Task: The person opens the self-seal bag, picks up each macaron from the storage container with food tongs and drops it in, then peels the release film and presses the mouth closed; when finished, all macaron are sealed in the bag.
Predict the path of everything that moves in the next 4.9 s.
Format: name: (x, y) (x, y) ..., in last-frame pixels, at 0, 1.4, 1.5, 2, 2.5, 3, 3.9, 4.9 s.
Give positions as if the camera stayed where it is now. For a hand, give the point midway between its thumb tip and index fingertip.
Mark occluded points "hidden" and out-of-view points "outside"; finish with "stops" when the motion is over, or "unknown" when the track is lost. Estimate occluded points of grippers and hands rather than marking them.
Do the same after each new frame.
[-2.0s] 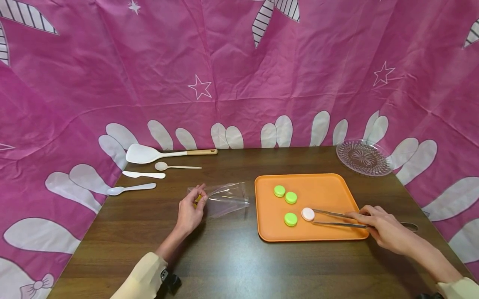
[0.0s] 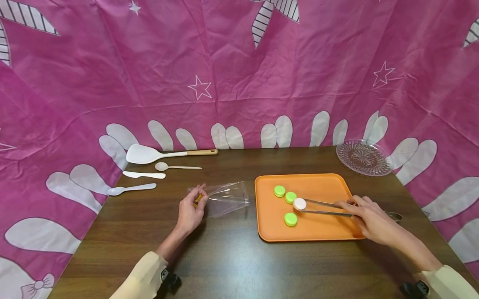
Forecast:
metal food tongs: (350, 212) (279, 193) (274, 193) (257, 194) (248, 195) (241, 197) (242, 196) (267, 194)
pale pink macaron: (299, 203) (238, 194) (234, 195) (216, 199) (210, 202) (206, 204) stops
right hand: (343, 211) (275, 193) (271, 193) (252, 194) (242, 196) (237, 197) (238, 197) (264, 195)

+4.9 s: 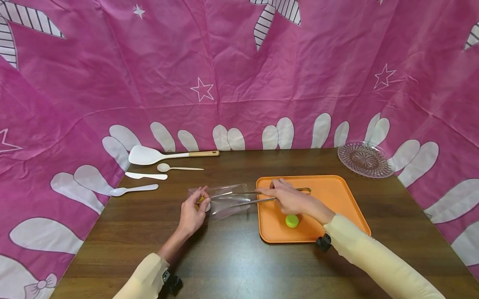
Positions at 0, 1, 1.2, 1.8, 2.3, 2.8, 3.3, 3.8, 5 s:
metal food tongs: (268, 195) (310, 195) (317, 196) (339, 201) (343, 203) (340, 203) (338, 203) (338, 204) (326, 200)
green macaron: (292, 199) (292, 199) (292, 199) (292, 199) (292, 199) (292, 199) (292, 198) (292, 199) (280, 196)
right hand: (266, 196) (304, 194) (311, 196) (331, 201) (334, 204) (331, 204) (329, 204) (330, 205) (319, 200)

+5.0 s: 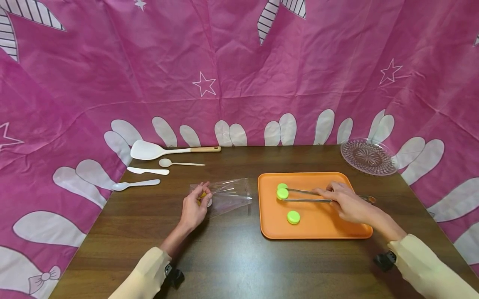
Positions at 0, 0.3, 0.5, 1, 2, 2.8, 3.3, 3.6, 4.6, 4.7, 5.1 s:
metal food tongs: (329, 198) (320, 196) (313, 195) (295, 192) (263, 190) (251, 191) stops
green macaron: (282, 194) (274, 193) (269, 192) (253, 192) (224, 192) (214, 191) stops
right hand: (321, 197) (312, 195) (306, 194) (289, 191) (258, 192) (245, 193) stops

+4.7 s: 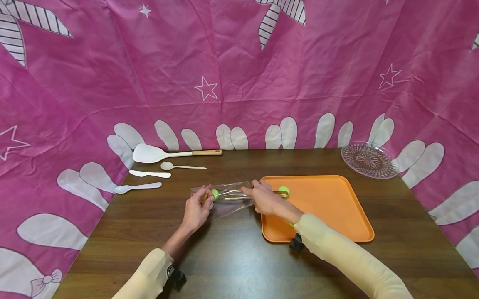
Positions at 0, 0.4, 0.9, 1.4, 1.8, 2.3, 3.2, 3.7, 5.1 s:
metal food tongs: (251, 194) (250, 194) (255, 195) (267, 195) (277, 192) (295, 191) (321, 195) (330, 198) (328, 200)
right hand: (246, 197) (244, 196) (248, 196) (259, 197) (271, 192) (287, 191) (314, 195) (322, 197) (320, 199)

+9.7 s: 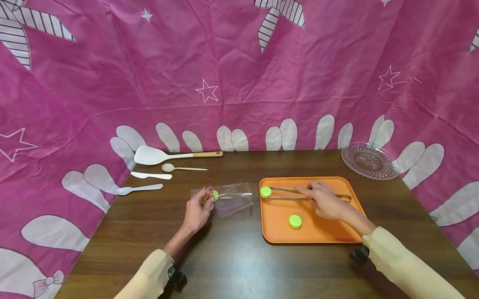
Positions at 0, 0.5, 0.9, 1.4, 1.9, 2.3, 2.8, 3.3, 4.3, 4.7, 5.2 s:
metal food tongs: (308, 196) (290, 194) (279, 194) (267, 194) (257, 197) (252, 198) (246, 200) (242, 200) (244, 202) (252, 200) (276, 198)
green macaron: (266, 192) (249, 193) (239, 195) (228, 201) (219, 207) (214, 211) (210, 215) (207, 217) stops
right hand: (302, 195) (285, 193) (274, 194) (263, 196) (253, 199) (247, 200) (241, 202) (237, 203) (239, 204) (249, 201) (273, 198)

